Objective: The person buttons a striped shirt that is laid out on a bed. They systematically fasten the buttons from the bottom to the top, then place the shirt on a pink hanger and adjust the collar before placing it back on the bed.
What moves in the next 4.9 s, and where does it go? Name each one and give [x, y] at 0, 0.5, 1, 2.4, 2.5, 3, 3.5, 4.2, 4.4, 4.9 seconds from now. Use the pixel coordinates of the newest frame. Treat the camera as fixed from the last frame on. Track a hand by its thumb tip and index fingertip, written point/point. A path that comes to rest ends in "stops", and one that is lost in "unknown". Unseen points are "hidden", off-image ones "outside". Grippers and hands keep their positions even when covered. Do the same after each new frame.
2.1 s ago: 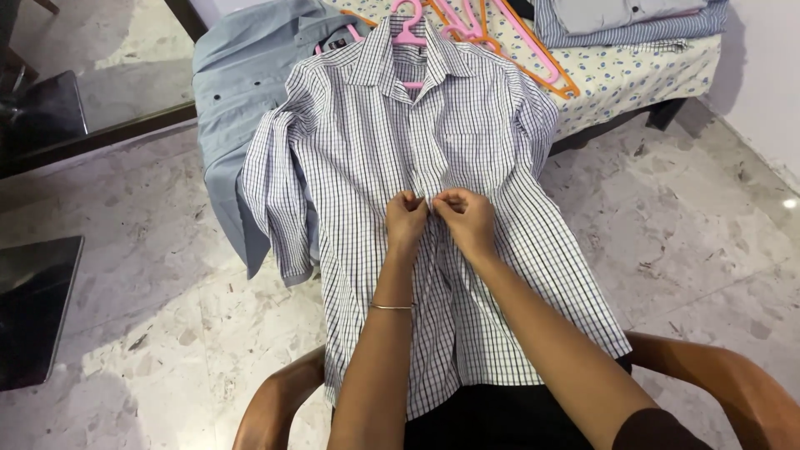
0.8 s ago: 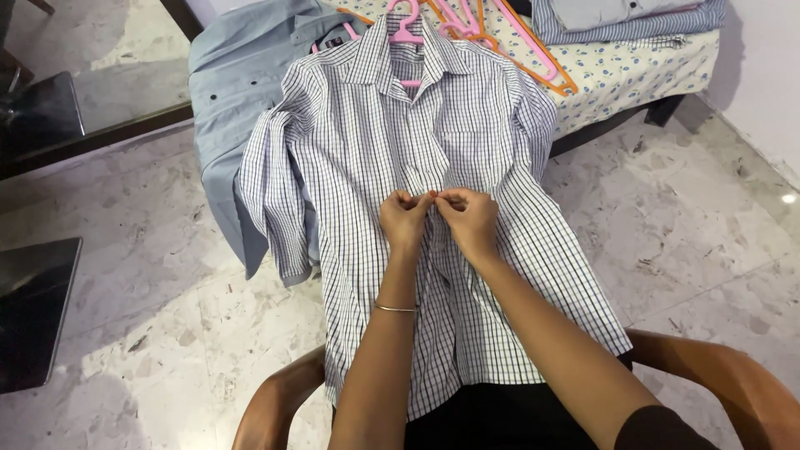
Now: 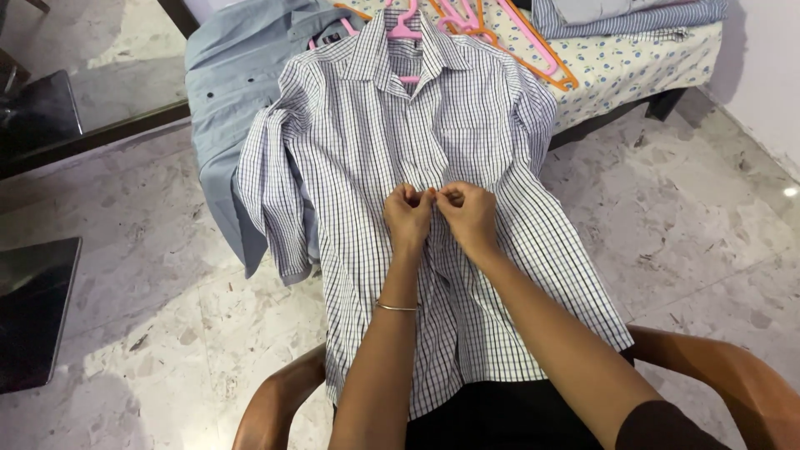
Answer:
left hand: [428, 192]/[416, 202] [428, 188]/[411, 196] [428, 194]/[413, 200] [425, 195]/[411, 198] [424, 196]/[410, 198] [427, 198]/[411, 201] [434, 200]/[423, 198] [432, 186]/[430, 185] [429, 177]/[423, 168] [423, 191]/[424, 182]
right hand: [437, 194]/[439, 193] [441, 190]/[438, 192] [441, 191]/[439, 195] [437, 200]/[436, 189] [437, 200]/[435, 190] [441, 192]/[440, 191] [440, 177]/[446, 184] [446, 171]/[453, 180] [447, 171]/[454, 170] [445, 177]/[451, 173]

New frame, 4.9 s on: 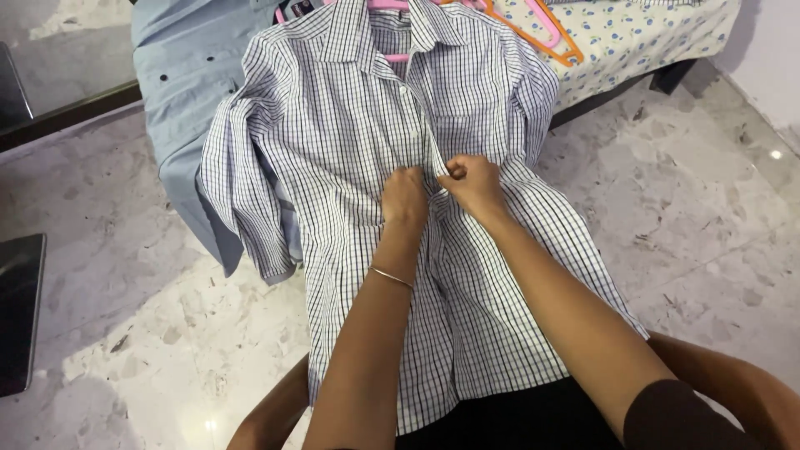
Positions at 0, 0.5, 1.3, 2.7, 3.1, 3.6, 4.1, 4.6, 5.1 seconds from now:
left hand: [415, 191]/[415, 181] [410, 178]/[409, 178] [422, 166]/[420, 159] [421, 169]/[418, 160] [422, 164]/[418, 162] stops
right hand: [439, 177]/[445, 171] [439, 176]/[444, 175] [433, 167]/[434, 158] [433, 167]/[433, 162] [433, 167]/[433, 160] [432, 167]/[432, 163] [429, 171]/[427, 157] stops

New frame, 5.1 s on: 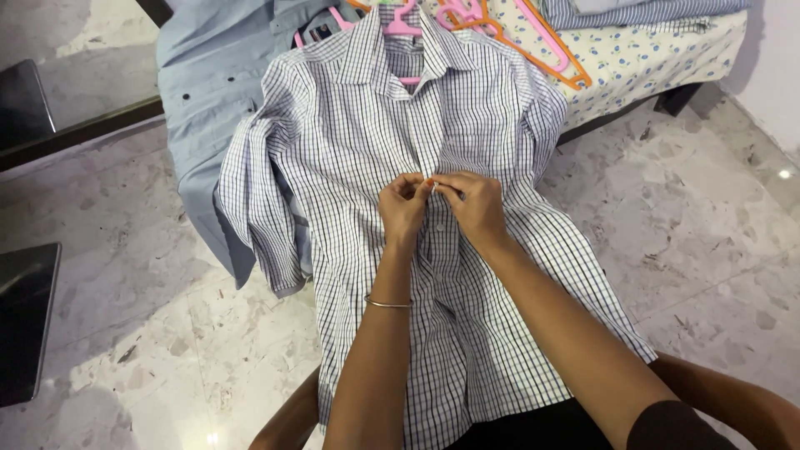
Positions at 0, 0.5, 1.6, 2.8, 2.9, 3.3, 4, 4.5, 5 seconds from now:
left hand: [428, 181]/[427, 181] [427, 181]/[426, 183] [429, 178]/[429, 181] [431, 178]/[429, 183] [431, 178]/[430, 183] [430, 182]/[429, 181] [436, 183]/[430, 167] [438, 190]/[443, 181] [428, 154]/[424, 146]
right hand: [437, 186]/[435, 174] [436, 191]/[434, 177] [437, 187]/[436, 175] [438, 188]/[439, 175] [439, 188]/[440, 175] [438, 186]/[441, 176] [445, 178]/[449, 169] [440, 167]/[453, 155] [450, 157]/[453, 148]

